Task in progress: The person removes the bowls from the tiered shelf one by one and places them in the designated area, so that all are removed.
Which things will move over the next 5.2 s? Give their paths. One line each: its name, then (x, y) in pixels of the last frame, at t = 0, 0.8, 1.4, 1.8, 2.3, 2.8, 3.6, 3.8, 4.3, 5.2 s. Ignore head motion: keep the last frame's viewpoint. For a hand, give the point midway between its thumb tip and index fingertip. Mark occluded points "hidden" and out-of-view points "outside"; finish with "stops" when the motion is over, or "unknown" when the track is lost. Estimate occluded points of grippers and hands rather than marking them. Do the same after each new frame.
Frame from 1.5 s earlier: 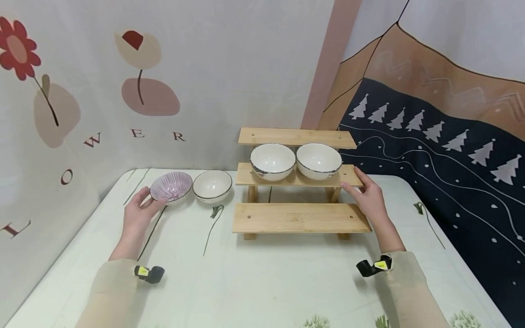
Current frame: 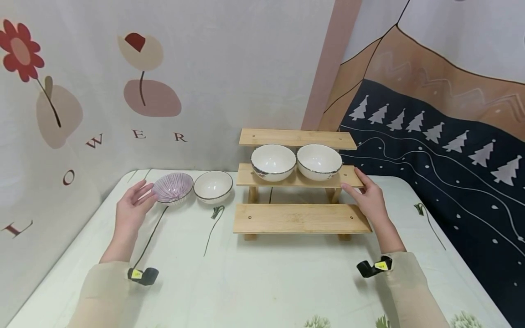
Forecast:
left hand: (142, 186) (153, 184) (164, 184) (172, 182) (185, 178) (204, 174) (233, 167) (238, 166) (247, 165) (250, 158)

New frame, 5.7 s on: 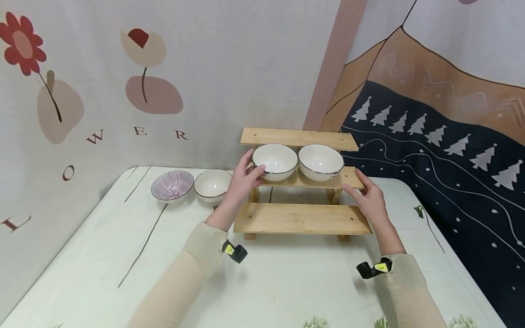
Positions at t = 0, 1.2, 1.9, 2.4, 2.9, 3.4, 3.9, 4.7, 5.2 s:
white bowl with dark patterned rim: (275, 162) (262, 165) (245, 166) (232, 170) (220, 175) (211, 182) (207, 190) (204, 203) (205, 208)
left hand: (251, 157) (236, 161) (217, 163) (204, 168) (192, 173) (183, 180) (178, 188) (177, 201) (177, 206)

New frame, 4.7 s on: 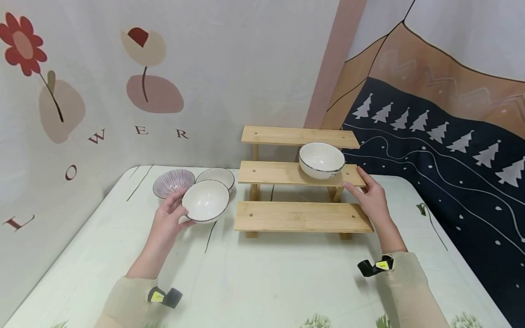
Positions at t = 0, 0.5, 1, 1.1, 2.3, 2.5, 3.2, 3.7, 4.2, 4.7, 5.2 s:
white bowl with dark patterned rim: (205, 201) (206, 207) (209, 212) (209, 212) (211, 217) stops
left hand: (178, 200) (178, 205) (181, 210) (181, 210) (184, 213) (184, 214) (185, 214) (185, 213) (184, 214) (181, 214) (177, 207)

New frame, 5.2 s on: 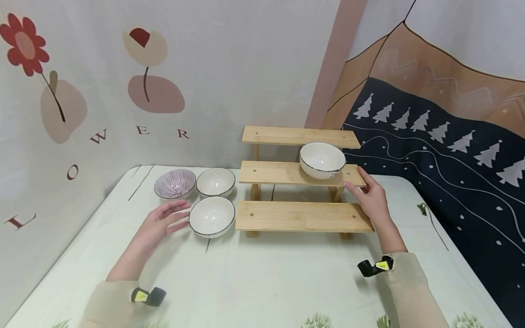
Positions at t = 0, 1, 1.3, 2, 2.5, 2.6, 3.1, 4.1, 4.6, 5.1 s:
left hand: (178, 207) (183, 193) (189, 187) (197, 180) (206, 176) (210, 175) (222, 171) (249, 160) (266, 153) (282, 150)

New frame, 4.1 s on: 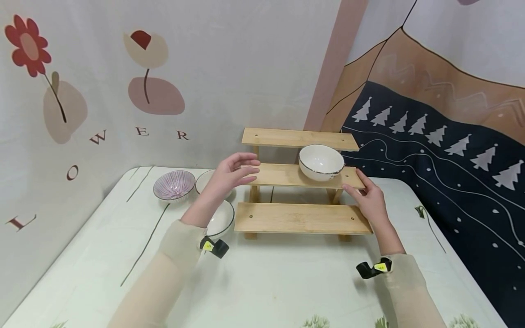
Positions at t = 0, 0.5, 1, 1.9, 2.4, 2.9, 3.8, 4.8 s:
white bowl with dark patterned rim: (322, 162) (322, 162) (322, 162) (322, 162) (321, 162) (322, 163) (317, 164) (301, 162)
left hand: (248, 162) (265, 155) (281, 153) (296, 156) (299, 159) (298, 157) (292, 157) (275, 157)

